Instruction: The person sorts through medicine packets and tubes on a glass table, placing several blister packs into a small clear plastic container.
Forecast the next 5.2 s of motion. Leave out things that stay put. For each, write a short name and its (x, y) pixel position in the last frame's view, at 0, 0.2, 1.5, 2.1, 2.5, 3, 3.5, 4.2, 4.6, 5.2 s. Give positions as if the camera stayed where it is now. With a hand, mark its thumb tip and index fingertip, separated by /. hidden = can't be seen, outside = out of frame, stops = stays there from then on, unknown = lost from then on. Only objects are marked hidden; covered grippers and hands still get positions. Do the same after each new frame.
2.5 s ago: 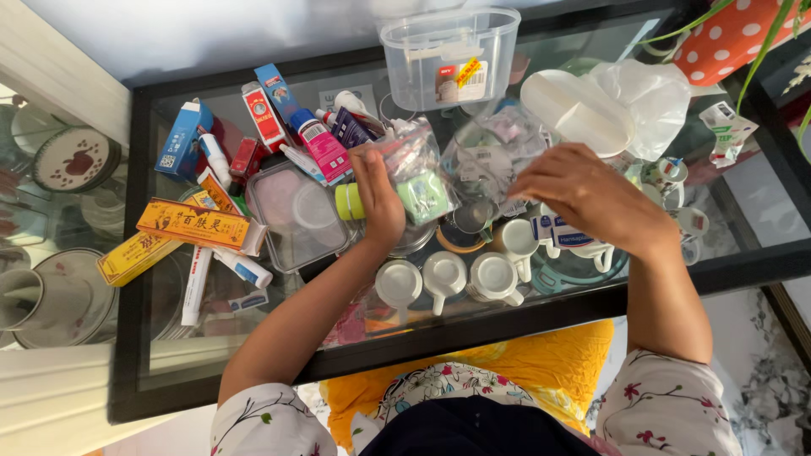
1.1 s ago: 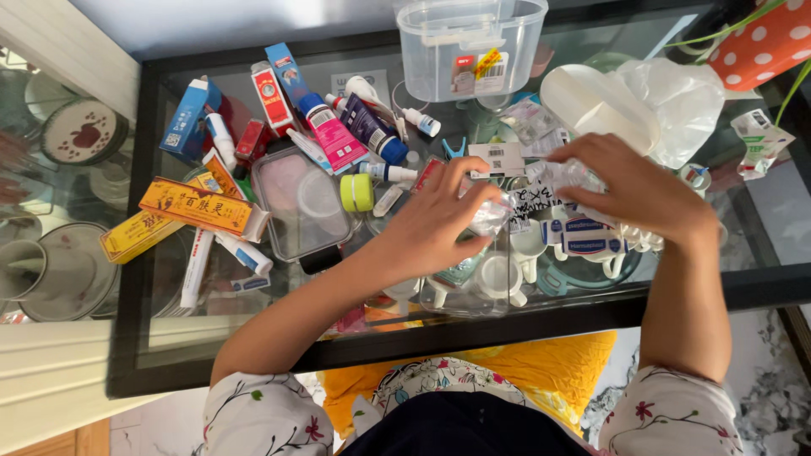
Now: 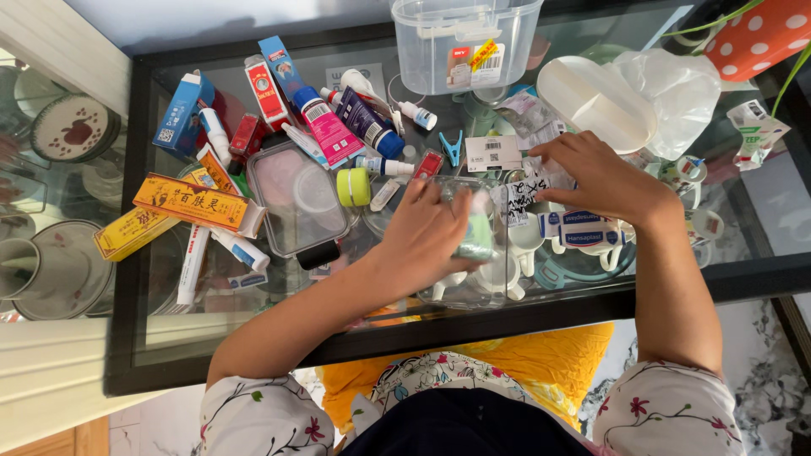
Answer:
clear bag with green medicine packet: (474, 233) (472, 246) (485, 202) (471, 213) stops
clear medicine bag with handwritten label: (526, 199) (525, 198) (552, 140) (521, 147) (459, 194) (452, 201) (444, 205) stops
white and green medicine sleeve with barcode: (494, 153) (494, 153) (494, 153) (494, 153) (494, 153) (494, 153) (494, 153) (488, 150) (520, 134) (473, 215)
small clear rectangular container: (463, 244) (463, 244) (471, 232) (467, 231) (470, 232) (471, 232) (473, 230) (472, 231) (468, 233) (474, 229)
left hand: (474, 271)/(455, 195) (484, 229)/(465, 194) (483, 233)/(478, 223) (435, 165)/(441, 157) (448, 187)/(454, 179) (439, 183)/(441, 205) (436, 182)/(453, 199) (437, 181)/(452, 197) (430, 176)/(443, 187) (433, 175)/(442, 178)
right hand: (540, 201)/(531, 154) (539, 198)/(533, 153) (566, 155)/(567, 143) (532, 178)/(531, 139) (485, 215)/(477, 182) (497, 201)/(501, 191) (605, 116)/(609, 115) (503, 172)/(496, 145) (558, 127)/(552, 122) (500, 204)/(485, 186)

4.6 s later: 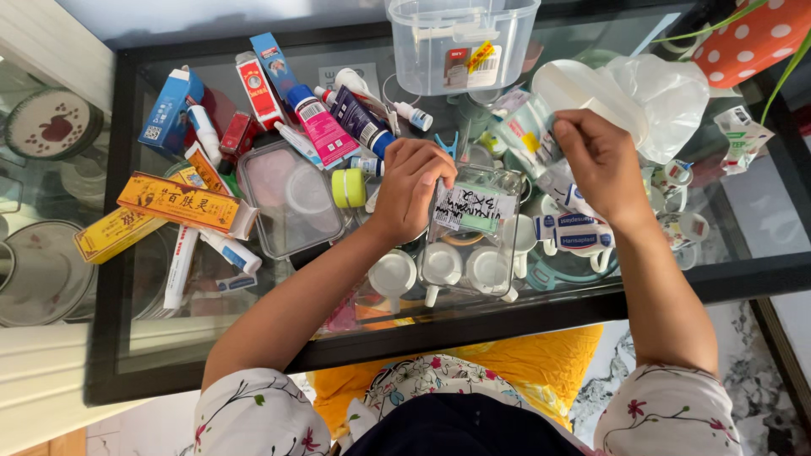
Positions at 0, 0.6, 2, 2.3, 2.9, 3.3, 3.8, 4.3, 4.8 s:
white and green medicine sleeve with barcode: (526, 133) (480, 213) (478, 212) (474, 190) (454, 166) (477, 154) (471, 167) (481, 172) (486, 176)
left hand: (433, 173)/(444, 186) (435, 173)/(443, 176) (482, 240)/(484, 195) (478, 224)/(474, 167) (436, 159)/(458, 136) (467, 185)/(465, 119) (472, 204)/(474, 132) (475, 201)/(476, 133) (479, 202)/(475, 130)
right hand: (558, 127)/(551, 122) (502, 203)/(487, 184) (494, 198)/(487, 174) (491, 197)/(487, 166) (481, 208)/(493, 174) (516, 159)/(515, 140) (499, 185)/(501, 130) (498, 210)/(502, 147) (502, 209)/(497, 154)

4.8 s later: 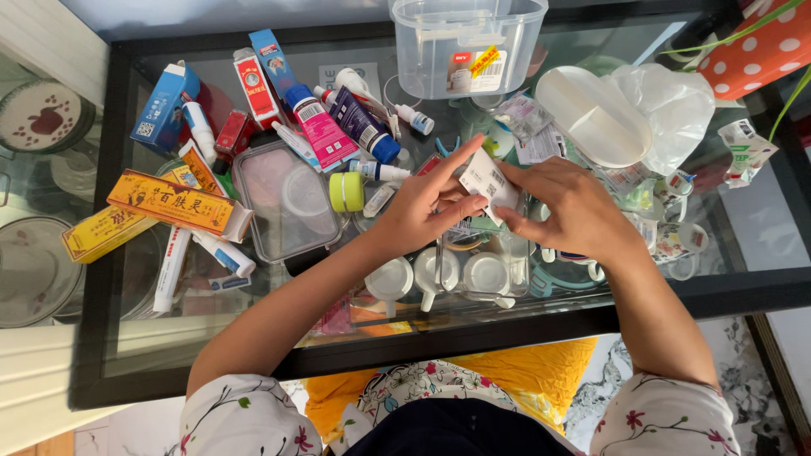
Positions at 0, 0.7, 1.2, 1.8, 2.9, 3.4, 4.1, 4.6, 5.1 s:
white and green medicine sleeve with barcode: (488, 184) (492, 163) (490, 160) (479, 159) (477, 162) (489, 144) (487, 148) (486, 147) (452, 106)
blister strip of pink tablets: hidden hidden hidden (502, 157) (520, 143) (507, 163) (515, 146) (515, 147) (473, 175)
left hand: (480, 209)/(477, 137) (463, 167)/(460, 128) (467, 182)/(456, 147) (471, 186)/(462, 159) (470, 178)/(462, 158) (459, 182)/(477, 165) (467, 186)/(477, 169) (469, 185)/(479, 170) (441, 154)/(439, 114)
right hand: (503, 216)/(498, 161) (519, 183)/(513, 180) (507, 188)/(501, 170) (519, 171)/(524, 165) (538, 156)/(546, 161) (520, 182)/(515, 190) (568, 141)/(567, 144) (570, 141)/(572, 133) (513, 184)/(524, 181)

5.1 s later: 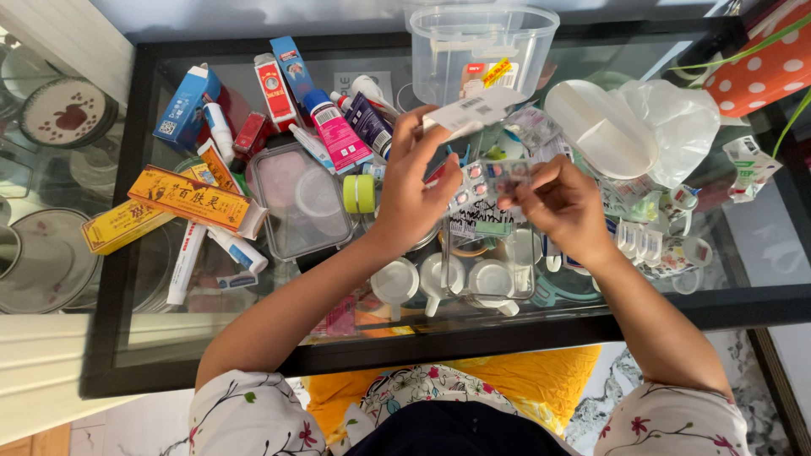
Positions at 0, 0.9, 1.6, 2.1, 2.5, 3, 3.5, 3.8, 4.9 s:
white and green medicine sleeve with barcode: (471, 114) (501, 186) (498, 172) (495, 178) (501, 173) (497, 171) (486, 151) (484, 145) (501, 159)
blister strip of pink tablets: (488, 181) hidden (490, 209) (472, 226) (473, 233) (476, 230) (472, 214) (478, 209) (504, 217)
left hand: (459, 160)/(459, 120) (491, 206)/(485, 190) (499, 207)/(494, 190) (494, 203)/(498, 187) (501, 213)/(507, 194) (495, 201)/(503, 196) (488, 180)/(492, 175) (481, 170)/(495, 161) (498, 206)/(505, 187)
right hand: (525, 193)/(536, 190) (511, 202)/(517, 185) (525, 192)/(531, 176) (515, 199)/(515, 193) (515, 201)/(514, 188) (516, 196)/(515, 189) (594, 145)/(594, 144) (575, 145)/(589, 107) (523, 185)/(529, 180)

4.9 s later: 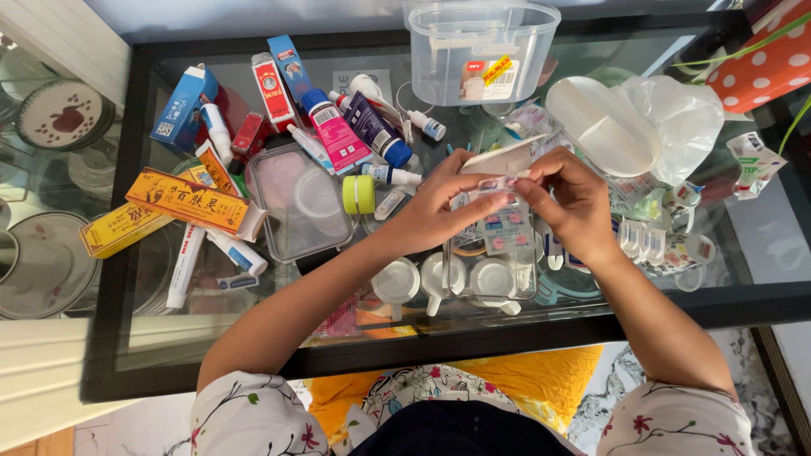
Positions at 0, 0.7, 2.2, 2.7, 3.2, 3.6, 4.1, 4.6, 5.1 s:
white and green medicine sleeve with barcode: (501, 160) (495, 162) (498, 167) (500, 183) (504, 190) (504, 189) (503, 188) (502, 186) (502, 201)
blister strip of pink tablets: (504, 218) (509, 205) (519, 185) (534, 155) (522, 159) (512, 163) (508, 171) (503, 176) (513, 179)
left hand: (498, 207)/(506, 188) (496, 196)/(502, 184) (499, 205)/(503, 192) (493, 205)/(482, 162) (497, 215)/(491, 164) (497, 212)/(487, 162) (492, 201)/(485, 158) (490, 202)/(484, 161) (496, 215)/(499, 169)
right hand: (524, 186)/(529, 180) (543, 170)/(541, 173) (530, 189)/(548, 174) (543, 168)/(569, 147) (533, 172)/(557, 158) (531, 173)/(551, 162) (525, 176)/(539, 170) (519, 184)/(518, 166) (527, 183)/(524, 170)

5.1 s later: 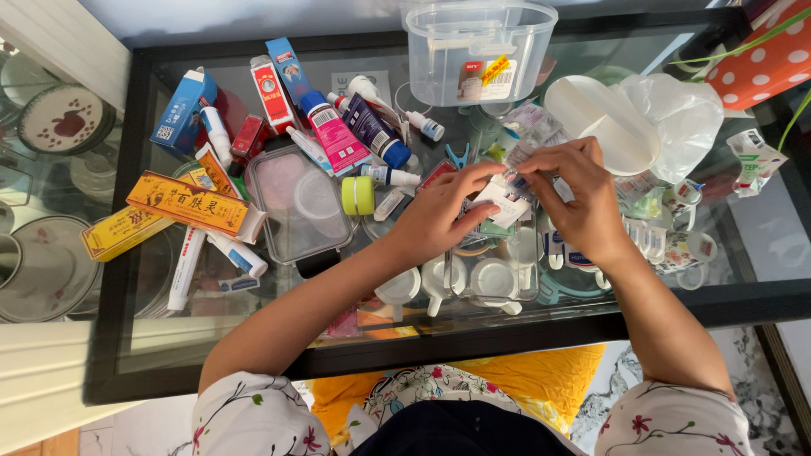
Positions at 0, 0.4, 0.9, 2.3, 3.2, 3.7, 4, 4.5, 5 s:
white and green medicine sleeve with barcode: (503, 200) (504, 202) (498, 180) (501, 190) (503, 196) (527, 205) (504, 257) (480, 244) (488, 236)
small clear rectangular container: (493, 241) (493, 241) (493, 241) (493, 241) (493, 241) (493, 241) (500, 255) (500, 256) (512, 255)
left hand: (497, 214)/(499, 168) (497, 214)/(496, 168) (496, 225)/(491, 137) (495, 229)/(495, 155) (495, 234)/(495, 164) (484, 201)/(492, 148) (472, 195)/(485, 181) (469, 199)/(485, 185) (475, 203)/(489, 192)
right hand: (528, 181)/(525, 168) (524, 184)/(523, 167) (534, 177)/(534, 165) (499, 210)/(528, 177) (496, 211)/(531, 178) (527, 204)/(518, 189) (502, 269)/(487, 251) (481, 264)/(476, 243) (486, 251)/(500, 232)

